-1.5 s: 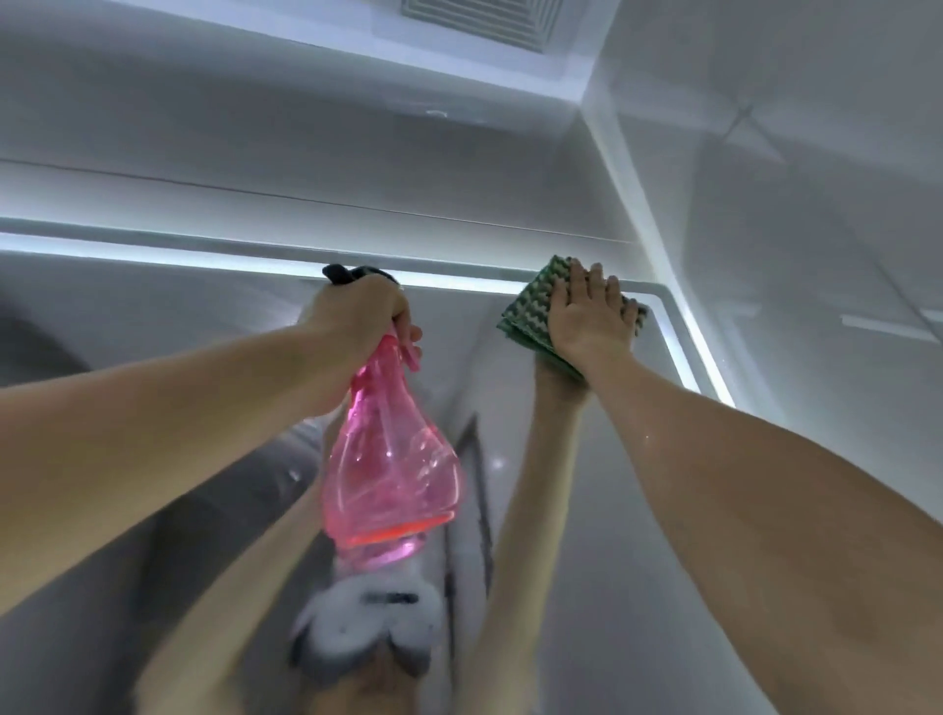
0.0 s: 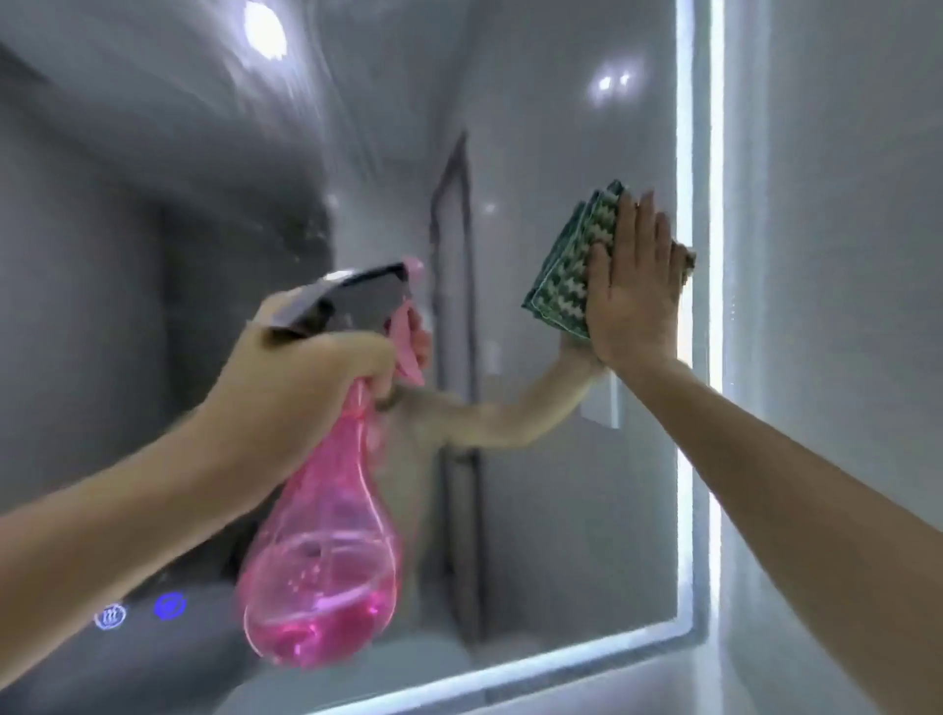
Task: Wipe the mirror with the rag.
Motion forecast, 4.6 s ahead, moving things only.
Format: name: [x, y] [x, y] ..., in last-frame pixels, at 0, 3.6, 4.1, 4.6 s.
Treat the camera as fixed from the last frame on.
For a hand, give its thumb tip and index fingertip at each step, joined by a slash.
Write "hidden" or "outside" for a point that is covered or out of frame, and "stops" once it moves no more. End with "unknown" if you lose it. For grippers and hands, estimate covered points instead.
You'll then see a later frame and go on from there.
green and white zigzag rag: [601, 268] outside outside outside
right hand: [602, 243]/[630, 196] outside outside outside

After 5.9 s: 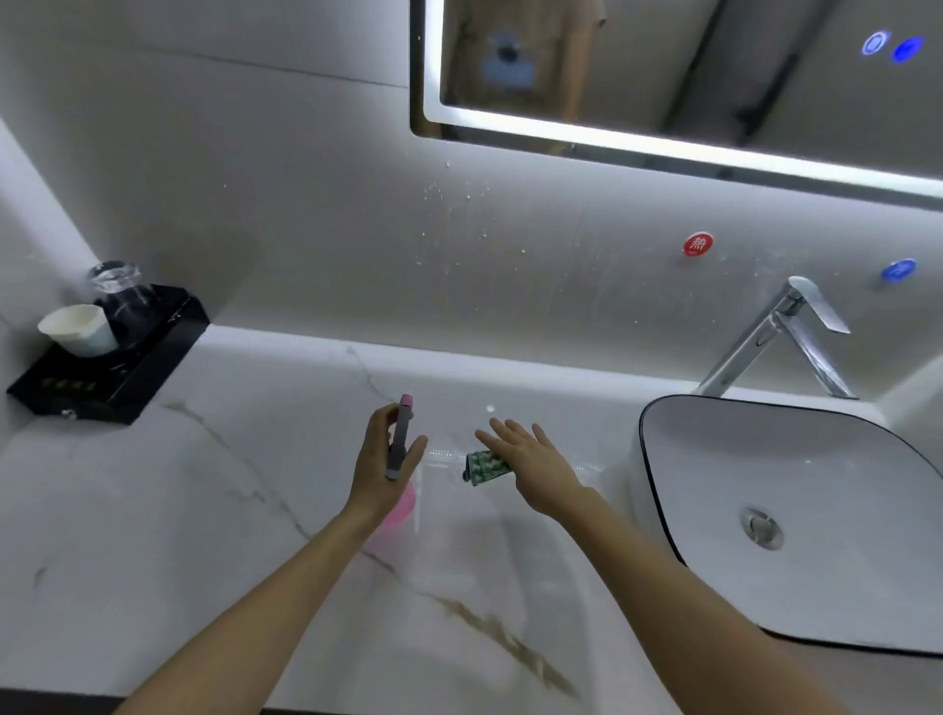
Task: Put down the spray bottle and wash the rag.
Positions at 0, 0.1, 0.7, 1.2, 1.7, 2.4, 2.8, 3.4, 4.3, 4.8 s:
pink spray bottle: [398, 484] [402, 492] [399, 527] [413, 514] stops
green and white zigzag rag: [494, 466] [496, 478] [480, 523] [495, 541] [520, 581] [536, 575] [521, 568] [525, 580] [543, 534] [733, 471]
left hand: [428, 438]/[408, 412] [430, 451]/[411, 422] [428, 520]/[392, 453] [458, 557]/[411, 478] [506, 593]/[506, 549] [505, 543]/[505, 519] [477, 559]/[485, 538] [506, 576]/[504, 565] [532, 535]/[529, 517] [767, 488]/[753, 467]
right hand: [525, 455]/[478, 419] [531, 467]/[484, 429] [519, 510]/[468, 471] [527, 541]/[488, 510] [536, 574]/[524, 568] [562, 541]/[566, 531] [554, 536]/[557, 537] [545, 586]/[544, 569] [561, 526]/[551, 505] [731, 506]/[766, 427]

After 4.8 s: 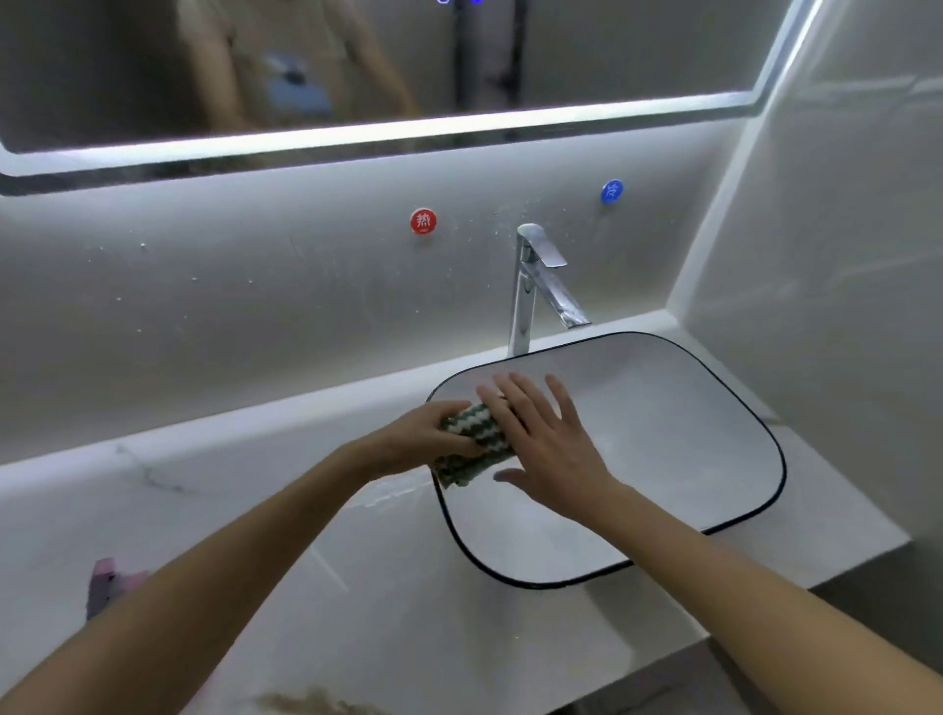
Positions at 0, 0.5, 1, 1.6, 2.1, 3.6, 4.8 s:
green and white zigzag rag: [474, 442] [646, 429] [612, 440] [599, 447] [620, 461] [582, 455] hidden
left hand: [491, 451]/[492, 430] [686, 463]/[648, 418] [596, 451]/[600, 439] [577, 447]/[576, 439] [652, 495]/[643, 485] [613, 464]/[602, 467] [562, 488]/[578, 475]
right hand: [498, 473]/[491, 387] [660, 407]/[650, 394] [624, 436]/[621, 429] [594, 466]/[594, 446] [614, 436]/[602, 423] [618, 476]/[575, 427] [610, 491]/[611, 484]

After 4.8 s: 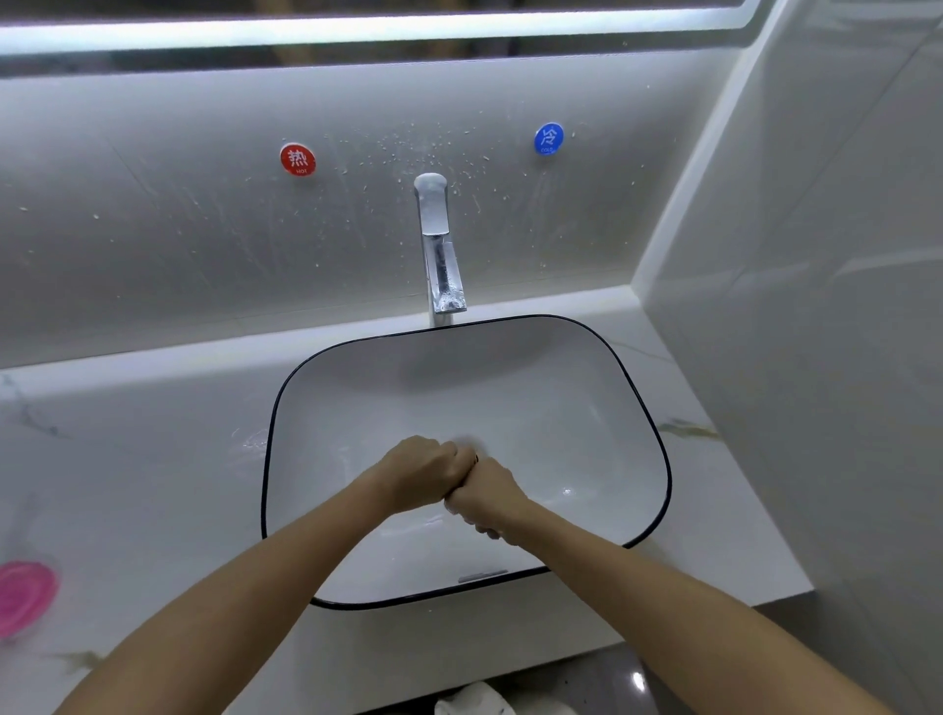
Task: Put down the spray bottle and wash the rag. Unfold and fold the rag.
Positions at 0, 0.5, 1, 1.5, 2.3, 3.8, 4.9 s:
green and white zigzag rag: hidden [461, 486] [454, 451] [366, 441] [56, 542] [68, 493] [72, 530]
left hand: [421, 488]/[432, 480] [451, 451]/[448, 446] [459, 468]/[452, 425] [353, 461]/[351, 416] [26, 574]/[43, 539] [49, 497]/[37, 484] [66, 497]/[77, 483]
right hand: [459, 504]/[459, 498] [427, 504]/[436, 491] [473, 464]/[465, 423] [378, 483]/[393, 430] [60, 553]/[68, 527] [101, 470]/[88, 464] [76, 511]/[82, 480]

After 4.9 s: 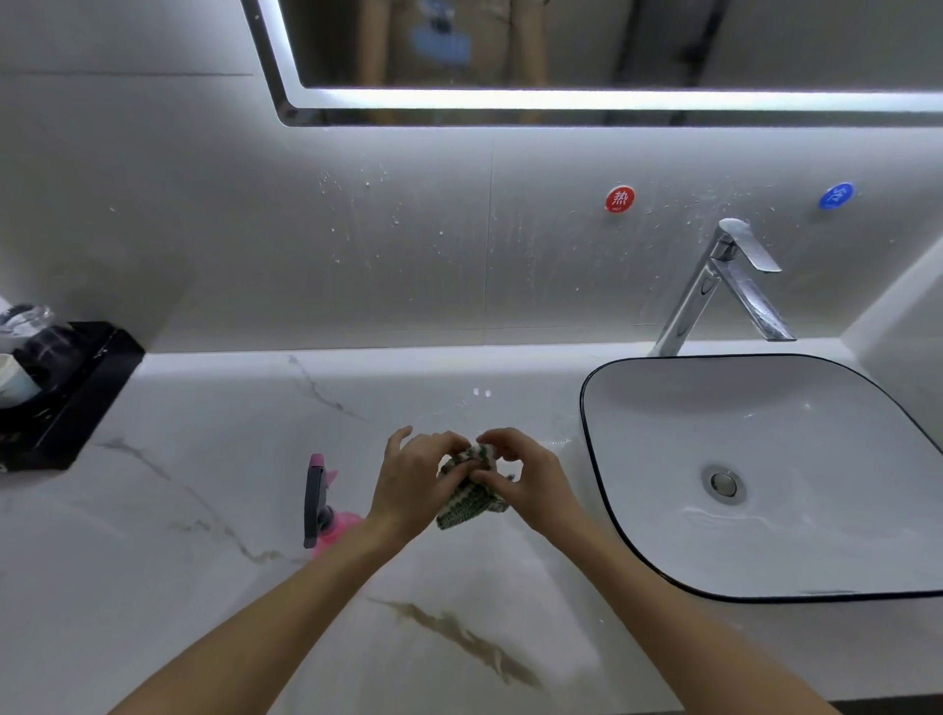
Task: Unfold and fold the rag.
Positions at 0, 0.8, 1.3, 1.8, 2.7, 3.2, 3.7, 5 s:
green and white zigzag rag: [470, 488] [470, 457] [465, 436] [465, 439] [476, 460] [476, 526] [463, 570] [442, 522]
left hand: [469, 459]/[465, 449] [446, 458]/[425, 437] [474, 457]/[454, 448] [460, 455]/[448, 448] [436, 459]/[429, 447] [422, 544]/[434, 520] [423, 566]/[436, 537] [302, 562]/[282, 530]
right hand: [474, 472]/[477, 446] [496, 456]/[496, 460] [478, 452]/[482, 451] [476, 460]/[478, 454] [527, 458]/[528, 454] [536, 500]/[513, 495] [498, 592]/[491, 576] [433, 538]/[426, 513]

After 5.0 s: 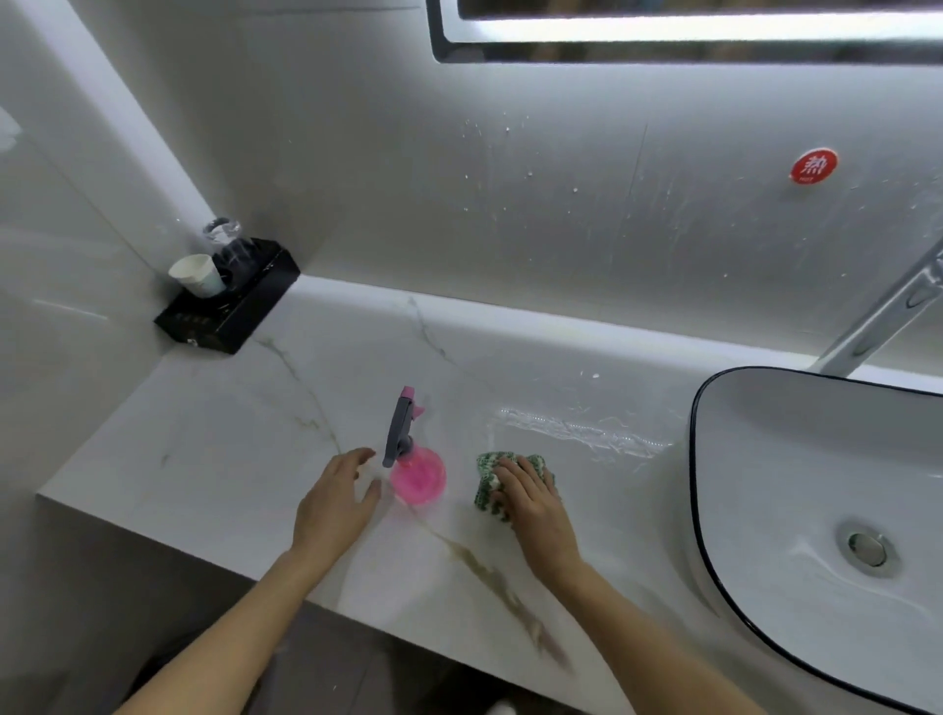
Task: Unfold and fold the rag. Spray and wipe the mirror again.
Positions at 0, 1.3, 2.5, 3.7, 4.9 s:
pink spray bottle: [413, 458] [429, 159] outside outside outside
green and white zigzag rag: [511, 484] [606, 1] hidden outside outside
left hand: [380, 478]/[370, 446] [443, 106]/[452, 67] unknown
right hand: [499, 496]/[498, 470] [593, 1]/outside unknown

